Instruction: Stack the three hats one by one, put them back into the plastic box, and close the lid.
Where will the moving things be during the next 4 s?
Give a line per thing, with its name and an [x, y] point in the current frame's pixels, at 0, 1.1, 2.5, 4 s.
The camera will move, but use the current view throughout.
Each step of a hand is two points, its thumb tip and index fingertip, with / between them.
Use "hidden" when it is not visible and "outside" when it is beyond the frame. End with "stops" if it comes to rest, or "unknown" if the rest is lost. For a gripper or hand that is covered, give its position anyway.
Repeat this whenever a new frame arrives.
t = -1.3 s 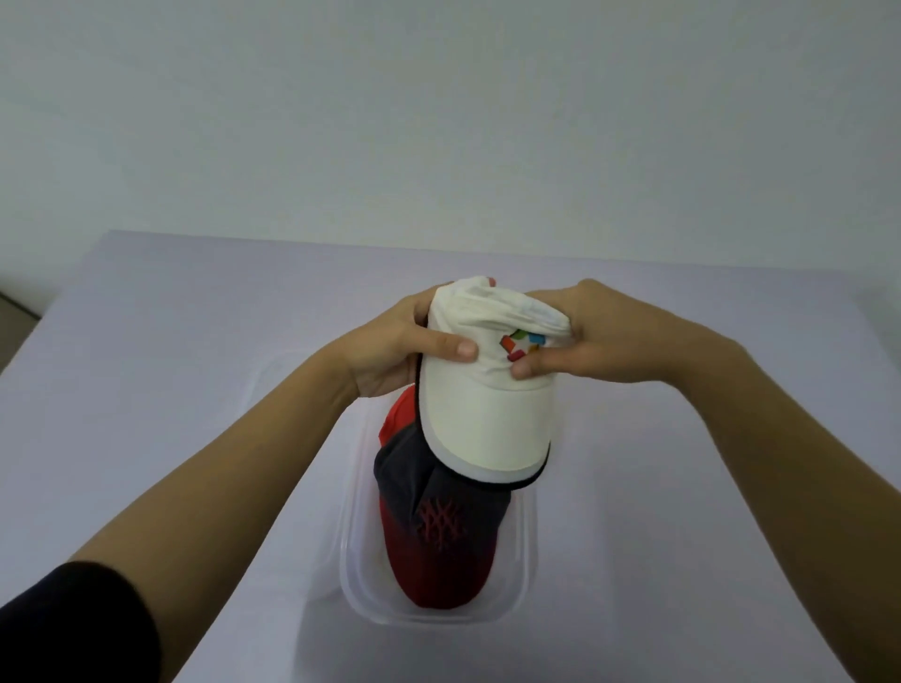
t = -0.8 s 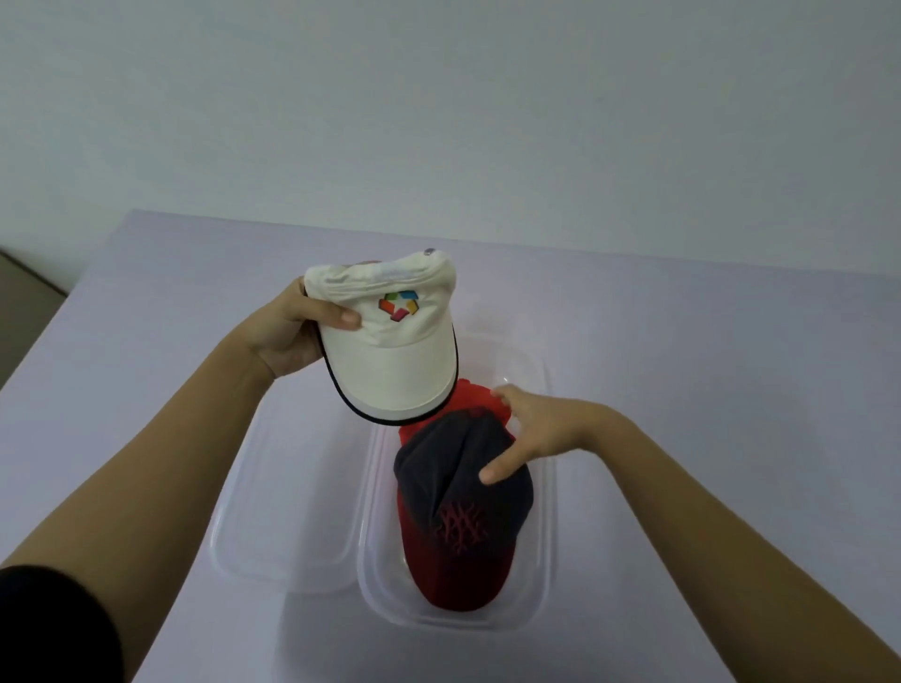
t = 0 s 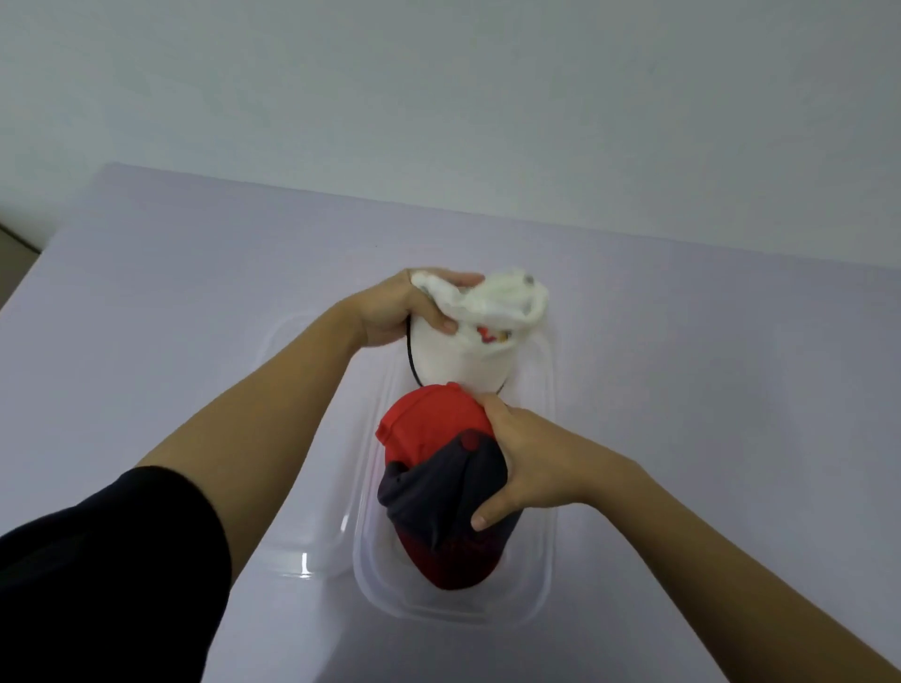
white cap with colorful logo: [472, 331] [483, 365] [468, 350] [468, 350]
nested navy and red caps: [445, 482] [454, 477] [461, 463] [459, 481]
clear plastic lid: [307, 458] [307, 458] [307, 458] [428, 439]
left hand: [450, 344]/[491, 304] [464, 346]/[453, 338] [446, 448]/[434, 399] [342, 422]/[307, 351]
right hand: [468, 527]/[455, 398] [468, 495]/[461, 374] [470, 448]/[491, 403] [523, 447]/[566, 394]

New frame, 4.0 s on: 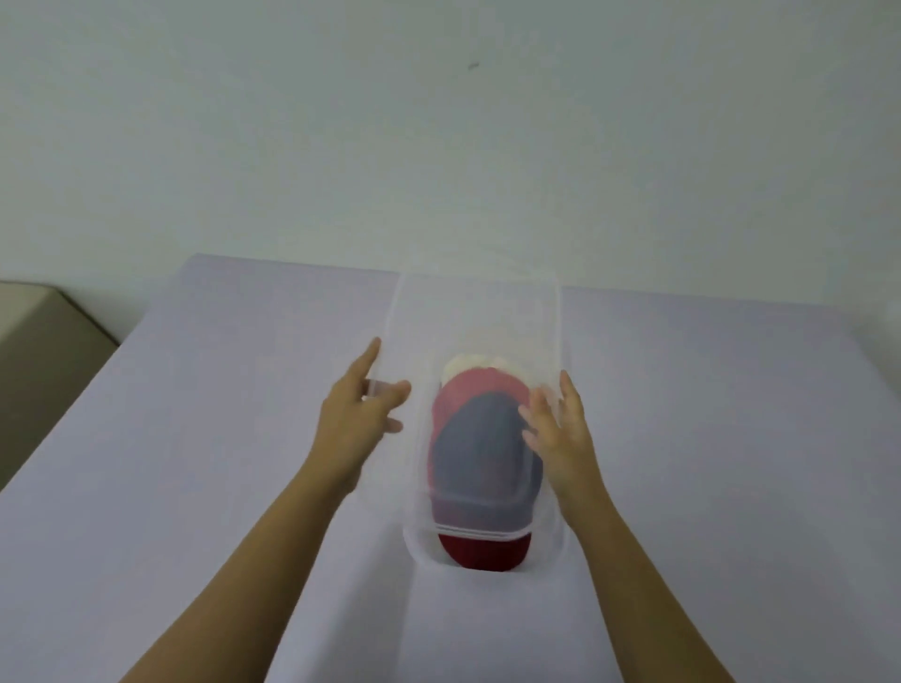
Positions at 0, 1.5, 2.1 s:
white cap with colorful logo: [481, 366] [481, 366] [528, 310]
nested navy and red caps: [484, 465] [484, 465] [526, 399]
clear plastic lid: [465, 401] [489, 449] [532, 385]
clear plastic box: [486, 465] [486, 465] [527, 401]
left hand: [406, 386]/[378, 343] [444, 440]/[420, 405] [479, 376]/[455, 370]
right hand: [532, 391]/[560, 372] [544, 445]/[564, 425] [576, 408]/[601, 397]

